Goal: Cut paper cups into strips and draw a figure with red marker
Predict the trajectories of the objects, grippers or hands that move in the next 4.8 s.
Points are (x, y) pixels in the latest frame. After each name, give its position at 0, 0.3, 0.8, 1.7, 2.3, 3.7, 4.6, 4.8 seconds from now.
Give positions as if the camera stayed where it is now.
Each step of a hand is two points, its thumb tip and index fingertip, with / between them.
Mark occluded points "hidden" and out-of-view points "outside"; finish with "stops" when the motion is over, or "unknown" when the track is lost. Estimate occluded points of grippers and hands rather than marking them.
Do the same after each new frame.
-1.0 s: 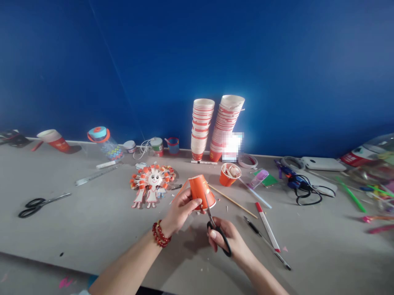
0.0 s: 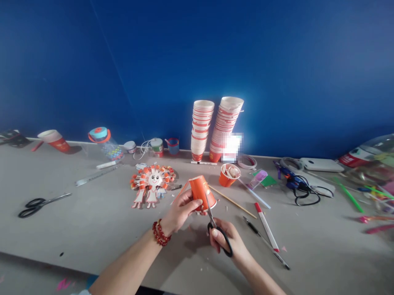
orange paper cup with slits: (202, 193) (202, 192) (201, 193) (206, 198) (206, 201) (197, 192) stops
left hand: (202, 200)/(206, 194) (201, 200)/(206, 192) (201, 200)/(205, 193) (207, 207)/(213, 201) (202, 199)/(208, 194) (193, 191)/(195, 187) (192, 192)/(192, 183) (193, 192)/(193, 182)
right hand: (211, 229)/(212, 238) (208, 229)/(213, 238) (207, 230)/(214, 240) (205, 227)/(215, 237) (204, 229)/(213, 237) (204, 236)/(211, 241) stops

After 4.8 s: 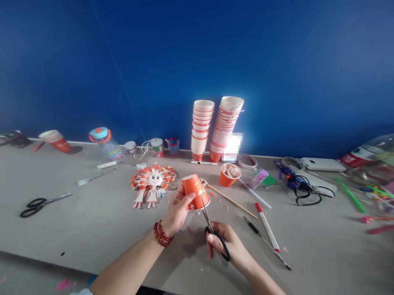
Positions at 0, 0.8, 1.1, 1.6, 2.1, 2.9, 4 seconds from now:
left hand: (194, 192)/(194, 182) (195, 194)/(198, 186) (202, 200)/(204, 194) (202, 202)/(206, 197) stops

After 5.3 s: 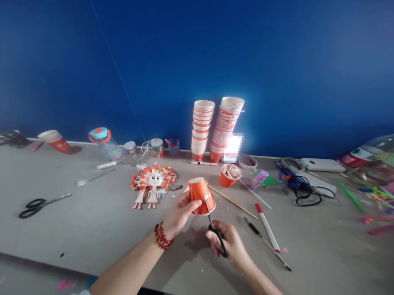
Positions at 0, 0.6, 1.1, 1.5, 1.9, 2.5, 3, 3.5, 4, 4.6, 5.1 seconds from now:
orange paper cup with slits: (201, 196) (204, 199) (203, 201) (204, 203) (203, 203) (202, 203) (200, 206) (205, 203) (187, 188) (196, 194) (197, 195)
black-handled scissors: (212, 226) (214, 225) (214, 225) (213, 225) (212, 227) (212, 226) (230, 217) (241, 214) (216, 226) (212, 230) (212, 230)
left hand: (201, 199)/(204, 192) (206, 204)/(209, 197) (201, 199)/(205, 194) (201, 199)/(204, 194) (200, 199)/(204, 195) (199, 198)/(203, 194) (194, 197)/(197, 191) (206, 207)/(207, 198) (187, 187)/(186, 183) (197, 195)/(196, 191) (199, 195)/(197, 191)
right hand: (205, 232)/(215, 240) (205, 232)/(216, 240) (204, 233)/(217, 240) (204, 232)/(216, 240) (203, 234)/(215, 241) (202, 234)/(216, 241) (218, 221)/(216, 221) (222, 216)/(225, 216) (208, 234)/(216, 239) (208, 237)/(213, 243) (206, 237)/(213, 242)

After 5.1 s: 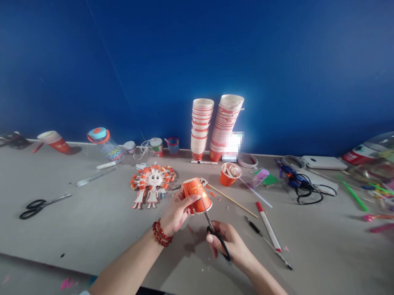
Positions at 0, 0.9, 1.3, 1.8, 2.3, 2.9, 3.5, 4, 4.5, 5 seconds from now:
left hand: (198, 195)/(197, 190) (199, 197)/(198, 190) (201, 201)/(199, 189) (201, 200)/(199, 192) (202, 202)/(201, 191) (202, 202)/(200, 190) (201, 202)/(201, 190) (202, 203)/(201, 191) stops

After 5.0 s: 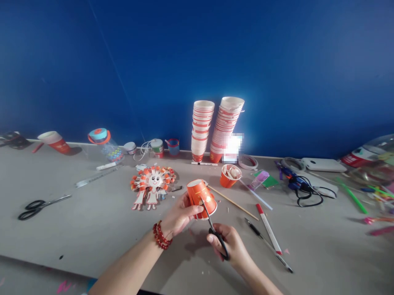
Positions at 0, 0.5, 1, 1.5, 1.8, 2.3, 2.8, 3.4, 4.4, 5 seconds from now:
orange paper cup with slits: (202, 198) (202, 201) (203, 203) (203, 204) (204, 204) (201, 201) (191, 193) (194, 194) (198, 198) (200, 196)
left hand: (203, 206)/(204, 194) (203, 204)/(205, 198) (205, 206)/(207, 199) (206, 207)/(208, 201) (206, 207)/(208, 201) (201, 203)/(203, 198) (186, 193)/(186, 188) (192, 198)/(193, 190) (195, 204)/(198, 192) (194, 200)/(196, 191)
right hand: (206, 236)/(216, 245) (208, 235)/(215, 244) (208, 233)/(215, 243) (208, 233)/(216, 243) (207, 234)/(215, 242) (205, 238)/(216, 243) (212, 243)/(213, 252) (207, 244)/(212, 245) (213, 242)/(211, 251) (211, 240)/(214, 245)

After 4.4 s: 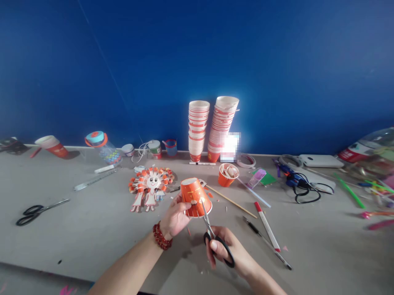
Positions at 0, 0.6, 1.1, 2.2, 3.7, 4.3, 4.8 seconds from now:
left hand: (193, 204)/(195, 192) (191, 200)/(194, 191) (199, 205)/(200, 196) (201, 206)/(203, 201) (203, 206)/(205, 201) (201, 206)/(202, 200) (205, 210)/(207, 204)
right hand: (210, 242)/(209, 250) (208, 240)/(212, 244) (204, 238)/(217, 240) (208, 236)/(209, 243) (207, 234)/(214, 241) stops

